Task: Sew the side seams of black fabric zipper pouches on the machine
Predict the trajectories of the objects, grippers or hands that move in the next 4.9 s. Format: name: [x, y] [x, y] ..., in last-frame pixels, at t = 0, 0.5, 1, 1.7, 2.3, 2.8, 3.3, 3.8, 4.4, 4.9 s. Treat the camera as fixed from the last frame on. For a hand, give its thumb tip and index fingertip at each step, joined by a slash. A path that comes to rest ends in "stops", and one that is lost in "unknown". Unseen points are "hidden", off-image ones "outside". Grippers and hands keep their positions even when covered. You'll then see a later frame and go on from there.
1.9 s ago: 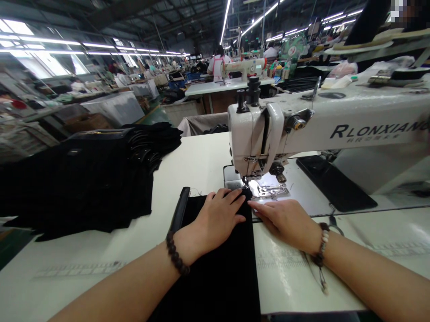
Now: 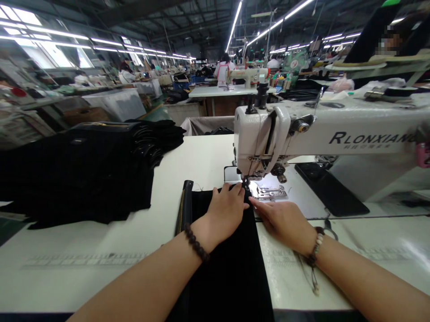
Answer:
black fabric zipper pouch: [223, 250] [222, 237] [221, 246] [223, 249] [223, 251] [223, 251] [224, 252] [224, 233] [222, 196] [221, 175]
left hand: [247, 205]/[244, 193] outside/[258, 254] outside/[256, 303] outside outside outside outside [263, 312]/outside [247, 246]/[251, 249] [241, 211]/[244, 215]

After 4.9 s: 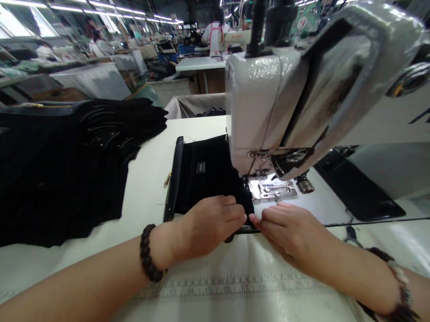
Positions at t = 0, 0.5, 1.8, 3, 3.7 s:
black fabric zipper pouch: [211, 173] [210, 156] [207, 157] [191, 249] [189, 278]
left hand: [238, 222]/[243, 224] [236, 194]/[240, 195] [181, 186]/[195, 183] outside/[262, 291] outside/[257, 295]
right hand: [261, 224]/[255, 227] [264, 213]/[250, 205] [262, 214]/[249, 204] [267, 216]/[245, 206] outside/[269, 320]

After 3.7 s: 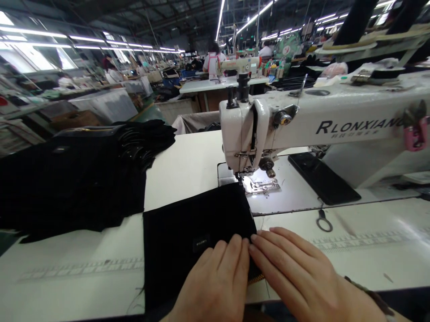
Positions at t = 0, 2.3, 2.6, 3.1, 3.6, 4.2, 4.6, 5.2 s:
black fabric zipper pouch: [200, 233] [198, 224] [198, 219] [201, 210] [201, 189] [200, 178] stops
left hand: [238, 272]/[245, 248] [244, 216]/[244, 195] [247, 234]/[243, 211] [241, 243]/[246, 237] [234, 219]/[240, 210] [231, 192]/[236, 194] [232, 205]/[240, 199] [232, 210]/[239, 198]
right hand: [281, 277]/[249, 253] [256, 247]/[244, 257] [258, 243]/[247, 251] [258, 235]/[251, 245] [248, 210]/[241, 213] [253, 188]/[250, 188] [261, 201]/[275, 213] [248, 207]/[246, 197]

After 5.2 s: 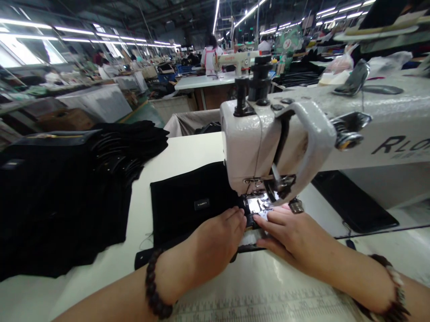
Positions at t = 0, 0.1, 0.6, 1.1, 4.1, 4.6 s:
left hand: [237, 239]/[246, 221] [236, 234]/[244, 218] [233, 222]/[244, 208] [233, 225]/[242, 212] outside outside
right hand: [259, 238]/[255, 222] [259, 234]/[254, 217] [259, 226]/[252, 208] [258, 226]/[252, 214] unknown

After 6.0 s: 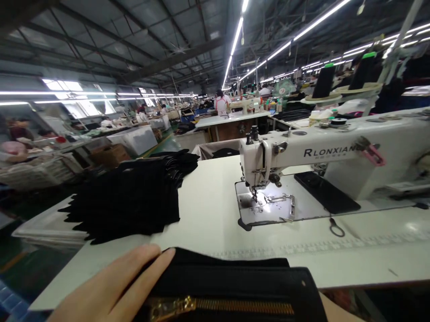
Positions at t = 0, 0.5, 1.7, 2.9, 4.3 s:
black fabric zipper pouch: [232, 291] [234, 281] [235, 265] [239, 269] [225, 258]
right hand: outside/[249, 299] [273, 248]/[266, 254] [270, 248]/[279, 267] [256, 233]/[262, 246] [268, 250]/[250, 246]

